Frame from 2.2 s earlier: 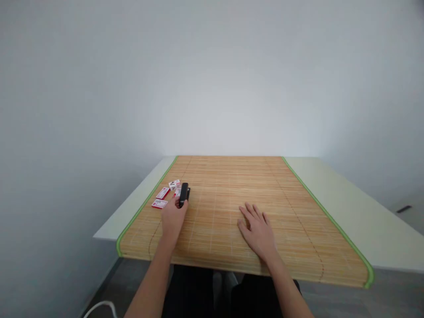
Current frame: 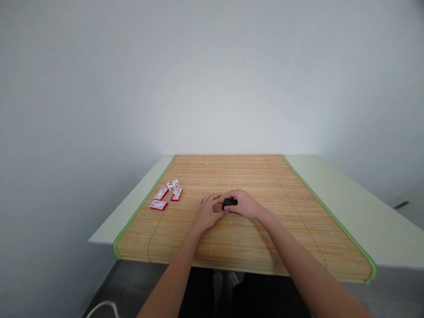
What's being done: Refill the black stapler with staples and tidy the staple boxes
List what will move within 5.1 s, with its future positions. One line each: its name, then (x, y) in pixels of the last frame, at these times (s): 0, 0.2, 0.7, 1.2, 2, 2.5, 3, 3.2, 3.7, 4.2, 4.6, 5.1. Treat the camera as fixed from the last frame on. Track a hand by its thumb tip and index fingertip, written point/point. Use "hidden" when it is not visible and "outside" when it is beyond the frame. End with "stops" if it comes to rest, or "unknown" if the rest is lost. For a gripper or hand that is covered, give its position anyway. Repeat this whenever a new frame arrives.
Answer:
black stapler: (235, 205) (236, 205) (239, 206) (247, 205) stops
red and white staple box: (177, 194) (177, 194) (177, 194) (177, 194) (177, 194) (177, 194) (178, 193) (187, 199) (219, 227) (240, 228) stops
left hand: (227, 212)/(227, 203) (228, 212)/(227, 204) (228, 211)/(226, 204) (227, 210)/(225, 203) (224, 208)/(225, 200) (220, 206)/(219, 196) (182, 197)/(176, 194) (187, 204)/(187, 196) (215, 236)/(214, 220) (236, 235)/(235, 223) (236, 236)/(235, 222) (240, 238)/(240, 223)
right hand: (226, 209)/(225, 205) (229, 204)/(228, 200) (251, 194)/(248, 189) (275, 205)/(271, 199) (272, 205)/(269, 195) (274, 203)/(271, 192) (274, 203)/(274, 189) (275, 203)/(275, 188) (296, 205)/(295, 196) (270, 250)/(256, 230) (268, 252)/(251, 230) unknown

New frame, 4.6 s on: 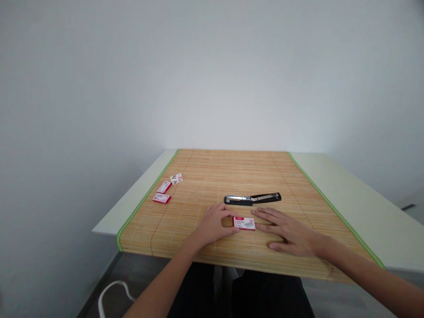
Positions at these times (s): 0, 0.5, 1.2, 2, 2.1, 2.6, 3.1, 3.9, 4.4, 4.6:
red and white staple box: (244, 223) (247, 224) (248, 225) (242, 224) (241, 224) (234, 223) (234, 223) (247, 223) stops
left hand: (240, 232)/(239, 218) (244, 233)/(244, 219) (248, 240)/(244, 216) (234, 232)/(230, 219) stops

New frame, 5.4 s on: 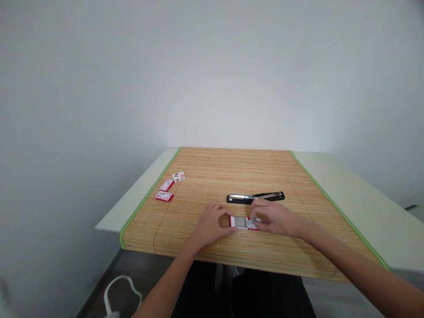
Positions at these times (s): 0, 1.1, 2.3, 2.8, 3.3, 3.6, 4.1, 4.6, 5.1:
black stapler: (255, 198) (254, 197) (254, 197) (254, 199) (255, 199) (253, 199) (242, 197) stops
strip of silver staples: (254, 220) (234, 196) (236, 197) hidden hidden hidden hidden hidden hidden
left hand: (238, 231)/(233, 219) (234, 204)/(232, 197) stops
right hand: (257, 225)/(253, 222) (238, 198)/(237, 196) (244, 202)/(242, 200) (264, 191)/(261, 180) (279, 200)/(275, 191) (270, 194)/(265, 187) (239, 199)/(237, 197) (247, 203)/(242, 193) (255, 204)/(250, 193)

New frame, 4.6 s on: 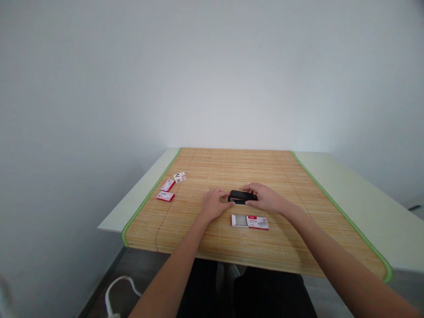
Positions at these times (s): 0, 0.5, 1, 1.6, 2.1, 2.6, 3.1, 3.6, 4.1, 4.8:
black stapler: (242, 197) (243, 196) (244, 197) (244, 197) (244, 197) (244, 197) (244, 198) (264, 214) (262, 214) (257, 205)
red and white staple box: (252, 222) (252, 222) (252, 222) (252, 223) (250, 223) (250, 223) (248, 223) (247, 223) (243, 218) (242, 214)
left hand: (235, 204)/(231, 197) (235, 203)/(232, 197) (235, 202)/(233, 195) (235, 226)/(233, 216) (244, 232)/(241, 220) (245, 232)/(242, 219) (243, 227)/(241, 217) (240, 227)/(239, 221) (235, 222)/(234, 215) (238, 221)/(235, 210)
right hand: (248, 203)/(242, 193) (255, 204)/(251, 193) (256, 204)/(251, 193) (270, 228)/(264, 217) (258, 229)/(252, 222) (258, 230)/(252, 221) (248, 203)/(246, 195) (260, 220)/(272, 200) (265, 233)/(265, 205) (260, 224)/(261, 198)

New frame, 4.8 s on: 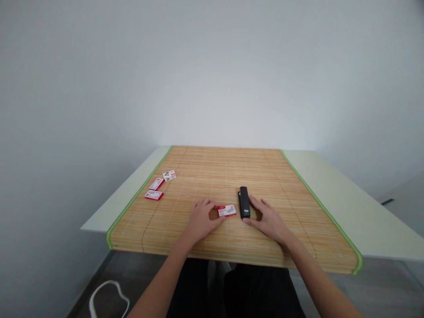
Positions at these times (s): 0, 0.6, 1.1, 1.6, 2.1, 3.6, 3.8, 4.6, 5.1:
red and white staple box: (227, 210) (227, 209) (236, 210) (235, 210) (237, 218) stops
red and white staple box: (154, 194) (154, 194) (154, 194) (154, 194) (154, 194) (233, 207) (236, 208) stops
left hand: (226, 218)/(223, 208) (227, 221)/(225, 196) (236, 222)/(234, 197) (236, 221)/(233, 197) (234, 225)/(229, 194) (232, 220)/(232, 199) (234, 220)/(234, 199) stops
right hand: (247, 220)/(248, 196) (246, 220)/(248, 195) (246, 220)/(243, 202) (247, 220)/(245, 206) (247, 221)/(247, 203) (247, 221)/(248, 208) (247, 221)/(249, 213) stops

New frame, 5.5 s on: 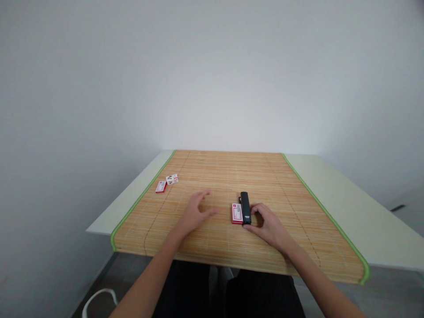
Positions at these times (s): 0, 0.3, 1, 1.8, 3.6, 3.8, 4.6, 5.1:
red and white staple box: (161, 186) (161, 186) (179, 195) (238, 210) stops
small white printed staple box: (172, 178) (172, 178) (172, 178) (172, 178) (179, 180) (183, 181) (198, 185) (218, 193)
left hand: (213, 209)/(207, 189) (166, 188)/(156, 185) (184, 203)/(182, 191) (240, 223)/(241, 202) (180, 184)/(181, 177) unknown
right hand: (248, 225)/(253, 216) (248, 225)/(252, 214) (248, 226)/(250, 210) (248, 224)/(249, 211) (248, 224)/(250, 210) (248, 224)/(250, 209) (248, 224)/(250, 209) (248, 224)/(250, 206)

